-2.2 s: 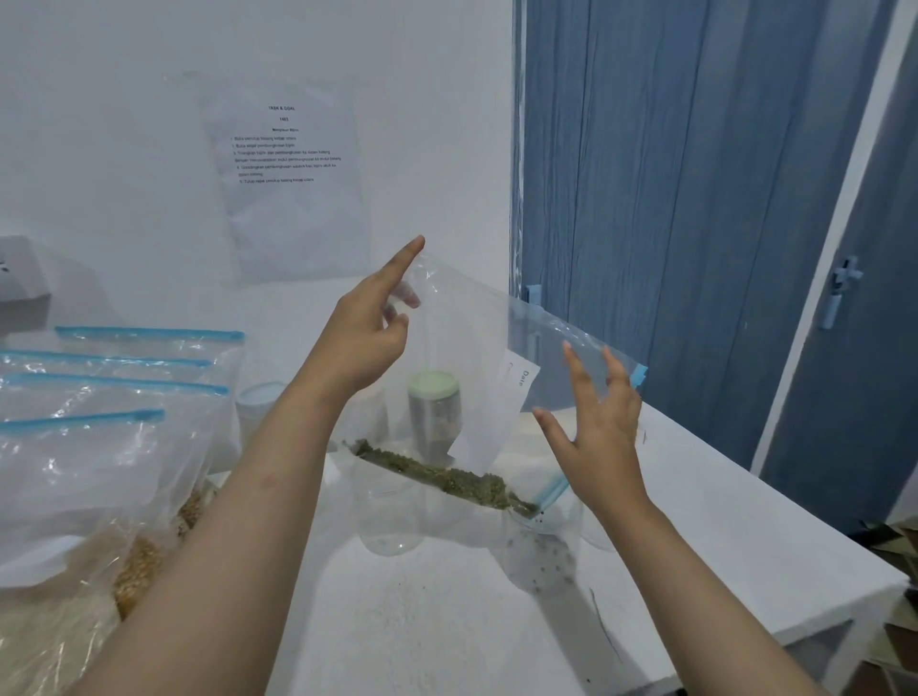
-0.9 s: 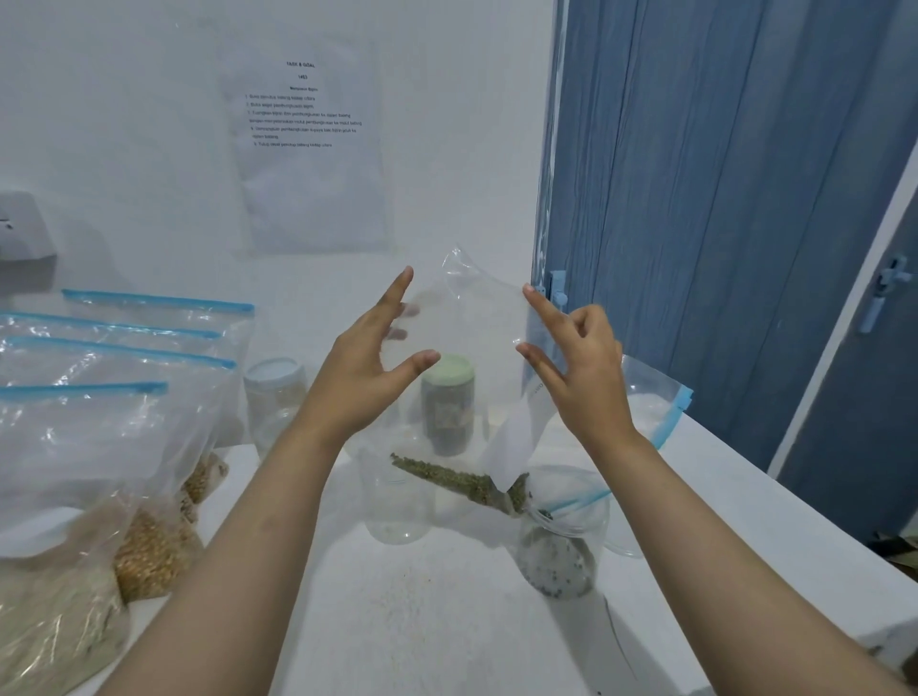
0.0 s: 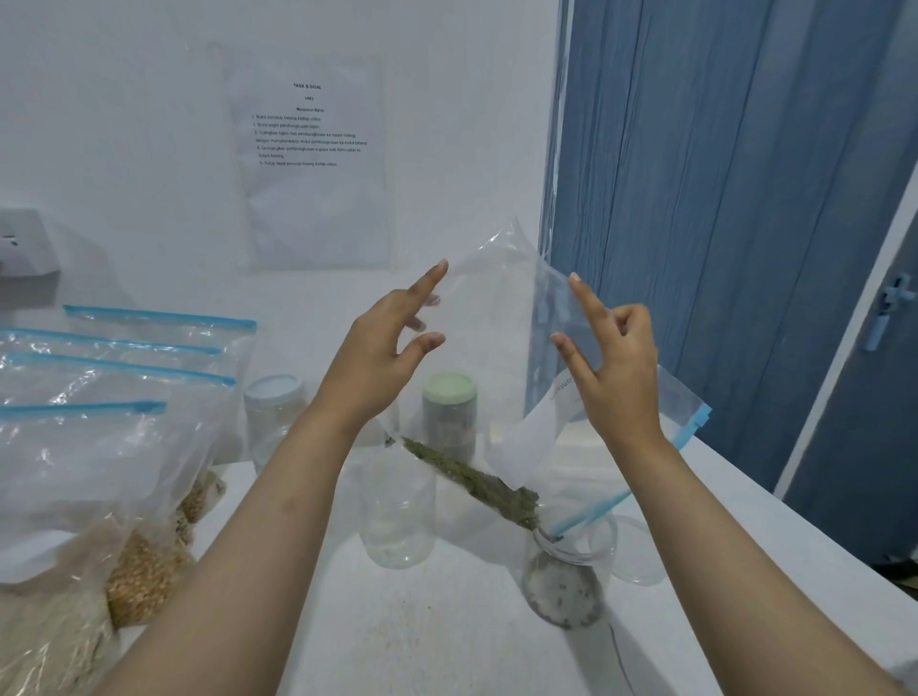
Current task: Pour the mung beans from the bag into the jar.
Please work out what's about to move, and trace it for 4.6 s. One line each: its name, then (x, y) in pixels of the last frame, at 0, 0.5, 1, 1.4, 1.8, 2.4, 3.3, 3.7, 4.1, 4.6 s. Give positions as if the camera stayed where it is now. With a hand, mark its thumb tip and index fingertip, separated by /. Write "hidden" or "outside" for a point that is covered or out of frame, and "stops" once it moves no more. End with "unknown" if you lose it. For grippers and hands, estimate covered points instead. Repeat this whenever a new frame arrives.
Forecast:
left hand: (437, 332)/(439, 259) (447, 318)/(450, 246) (444, 318)/(448, 248) (444, 312)/(454, 250) (445, 312)/(458, 250) (452, 310)/(463, 249) (437, 359)/(396, 295) (442, 344)/(400, 286) (443, 330)/(432, 292) (445, 324)/(438, 292)
right hand: (562, 328)/(587, 274) (568, 325)/(601, 266) (568, 331)/(590, 274) (569, 329)/(588, 273) (572, 330)/(589, 277) (588, 321)/(610, 270) (613, 329)/(627, 294) (624, 320)/(634, 285) stops

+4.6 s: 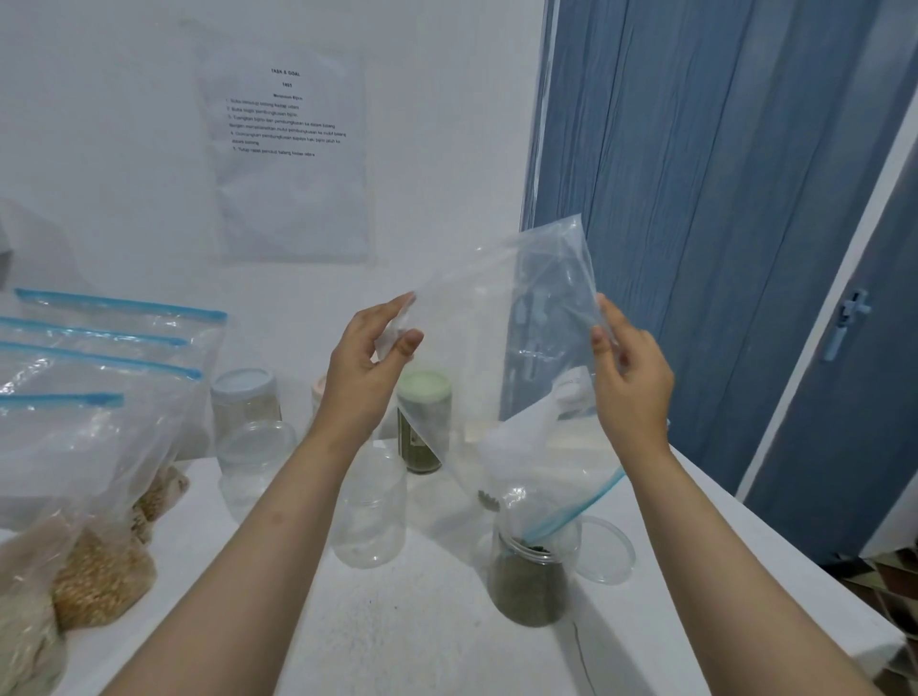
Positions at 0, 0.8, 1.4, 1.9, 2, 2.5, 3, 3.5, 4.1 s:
clear zip bag with blue seal: (516, 382) (531, 377) (553, 377) (567, 373) (566, 376) (597, 382) (606, 377) (605, 369) (623, 369)
left hand: (419, 322)/(412, 290) (443, 305)/(431, 262) (471, 290)/(461, 248) (480, 289)/(467, 248) (485, 287)/(469, 246) (521, 385)/(456, 328) (531, 409)/(513, 350) (533, 404)/(512, 344) (542, 409)/(495, 349)
right hand: (602, 325)/(609, 295) (625, 330)/(635, 298) (644, 341)/(656, 306) (640, 370)/(676, 330) (637, 392)/(648, 368) (674, 404)/(687, 378) (658, 415)/(667, 372) (655, 407)/(674, 358) (671, 410)/(695, 362)

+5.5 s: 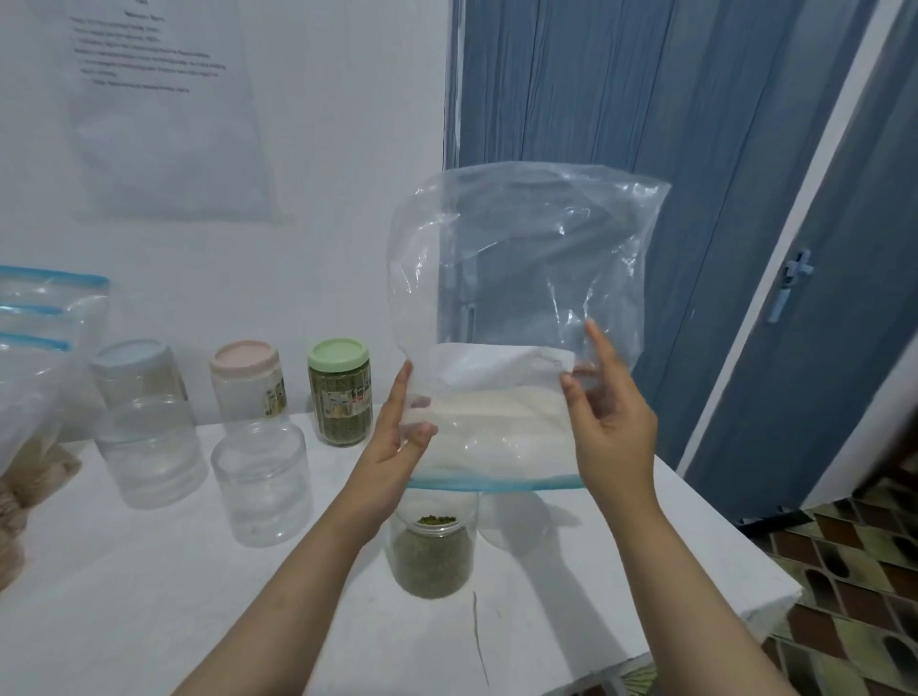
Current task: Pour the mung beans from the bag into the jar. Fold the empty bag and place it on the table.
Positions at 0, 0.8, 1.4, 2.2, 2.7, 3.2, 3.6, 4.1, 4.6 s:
clear zip bag with blue seal: (516, 330) (524, 335) (530, 339) (522, 337) (520, 330) (515, 339) (518, 399) (600, 452) (645, 495)
left hand: (440, 417)/(415, 359) (409, 470)/(396, 389) (434, 472)/(416, 389) (430, 475)/(417, 394) (428, 472)/(420, 392) (424, 461)/(411, 388) (396, 400)/(373, 386) (471, 443)/(445, 391) (562, 494)/(545, 441)
right hand: (569, 379)/(595, 323) (574, 387)/(599, 334) (580, 385)/(604, 330) (570, 385)/(595, 331) (563, 382)/(586, 329) (554, 380)/(582, 321) (560, 386)/(592, 330) (657, 452)/(684, 432) (625, 491)/(636, 500)

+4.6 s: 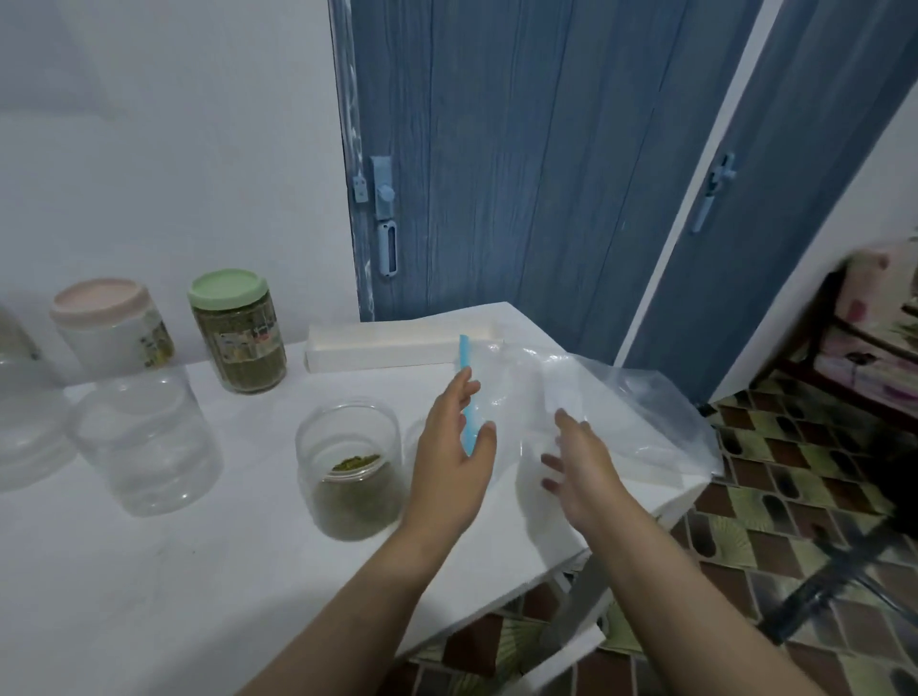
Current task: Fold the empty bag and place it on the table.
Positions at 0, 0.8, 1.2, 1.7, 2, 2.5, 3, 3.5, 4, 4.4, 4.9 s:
clear zip bag with blue seal: (577, 409) (568, 440) (534, 484) (515, 478) (497, 415) stops
clear round lid: (444, 434) (444, 434) (444, 434) (444, 434) (444, 434) (444, 434) (444, 434) (444, 434) (444, 434) (430, 427) (414, 419)
long white tray: (402, 344) (402, 344) (402, 344) (402, 344) (402, 344) (410, 319) (478, 325) (489, 363) (539, 375) (547, 378) (547, 378)
left hand: (491, 420)/(471, 366) (502, 465)/(489, 433) (512, 447)/(486, 419) (471, 437)/(444, 409) (469, 429)/(440, 402) (487, 427)/(439, 407) (459, 398)/(429, 381) (507, 425)/(468, 404) (506, 426)/(474, 403) (468, 394)/(445, 358) (372, 412)/(355, 380)
right hand: (557, 408)/(568, 414) (568, 450)/(560, 426) (548, 446)/(534, 417) (506, 381)/(499, 348) (502, 355)/(483, 328) (510, 331)/(491, 324) (553, 346)/(537, 332) (548, 379)/(521, 349) (558, 426)/(543, 366) (486, 387)/(469, 349) (408, 459)/(368, 402)

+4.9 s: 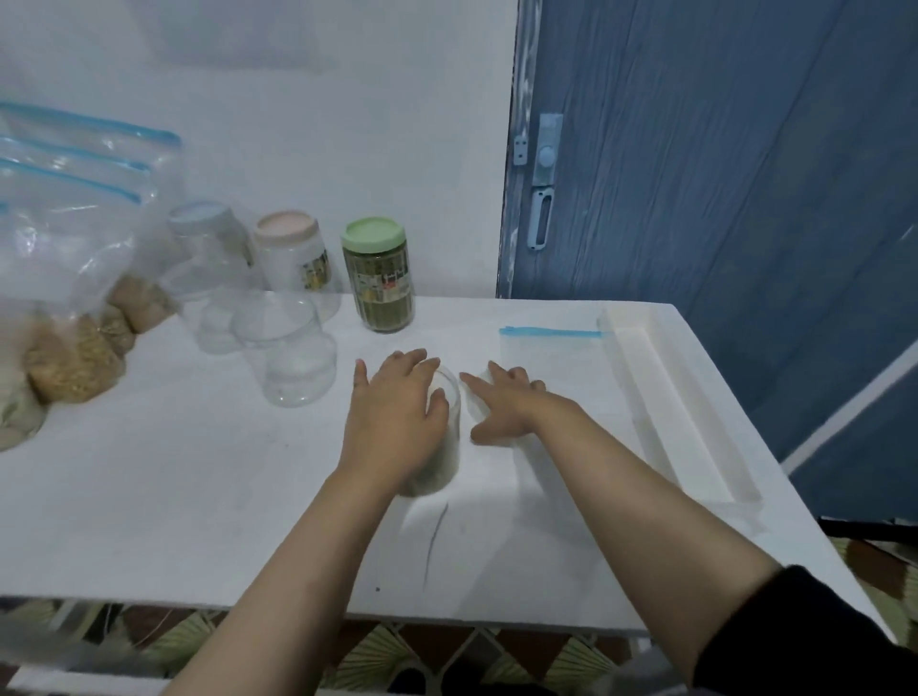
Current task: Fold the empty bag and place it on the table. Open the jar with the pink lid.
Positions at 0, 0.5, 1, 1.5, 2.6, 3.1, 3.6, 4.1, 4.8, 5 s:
short clear plastic jar: (430, 438) (430, 438) (413, 427) (412, 426) (413, 430) (395, 393) (387, 343) stops
clear round lid: (491, 402) (497, 341) (403, 385) (405, 388) (406, 395) (387, 357) (380, 309) (372, 307) stops
left hand: (434, 380)/(434, 345) (420, 360)/(429, 326) (388, 367)/(385, 334) (357, 359)/(379, 342) (388, 432)/(384, 360) (369, 355)/(362, 326) (355, 303)/(353, 284) (288, 226)/(285, 196) (264, 214)/(274, 214) (258, 204)/(269, 201)
right hand: (477, 438)/(462, 370) (459, 351)/(509, 281) (418, 352)/(425, 315) (454, 363)/(440, 357) (421, 412)/(438, 371) (415, 349)/(418, 329) (405, 301)/(415, 287) (357, 221)/(356, 206) (297, 223)/(316, 209) (291, 209)/(310, 193)

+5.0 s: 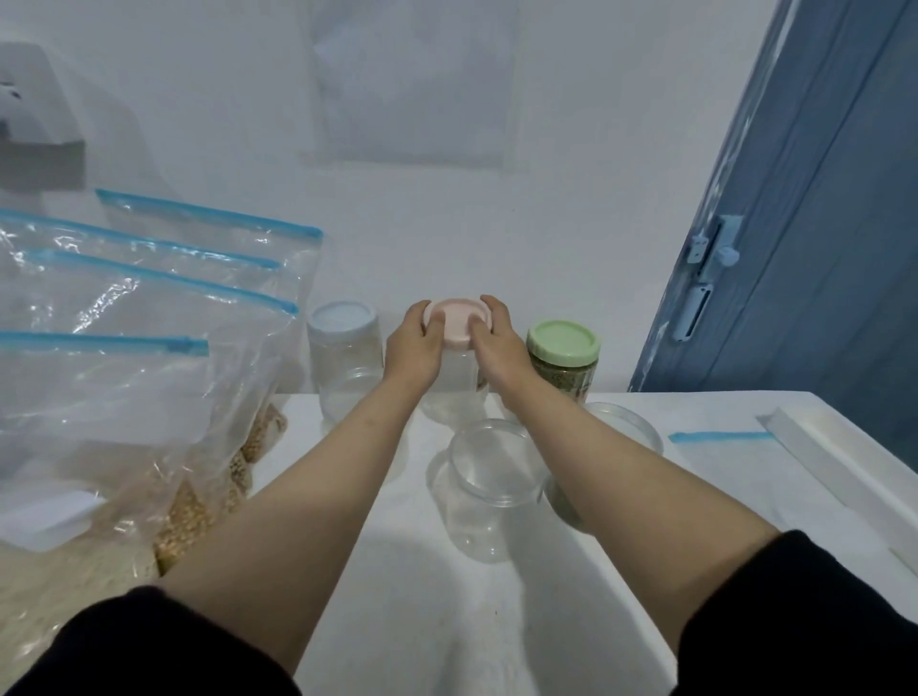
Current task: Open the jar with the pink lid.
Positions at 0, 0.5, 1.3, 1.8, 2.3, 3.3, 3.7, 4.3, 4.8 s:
tall clear jar with label: (456, 376) (451, 384) (401, 664) (406, 667) (419, 663) (437, 669) (437, 672) (438, 670) (493, 659)
pink jar lid: (458, 320) (449, 287) (395, 583) (400, 585) (416, 575) (438, 585) (437, 589) (444, 573) (498, 555)
left hand: (434, 311)/(431, 304) (375, 256)/(404, 240) (313, 564)/(359, 528) (326, 597)/(372, 501) (385, 642)/(387, 498) (381, 589)/(413, 501) (382, 594)/(414, 503) (407, 587)/(418, 506) (505, 635)/(465, 500)
right hand: (477, 317)/(483, 296) (477, 274)/(487, 235) (413, 587)/(421, 531) (458, 598)/(476, 510) (459, 605)/(454, 497) (463, 649)/(470, 517) (470, 638)/(466, 521) (452, 650)/(466, 508) (530, 607)/(509, 484)

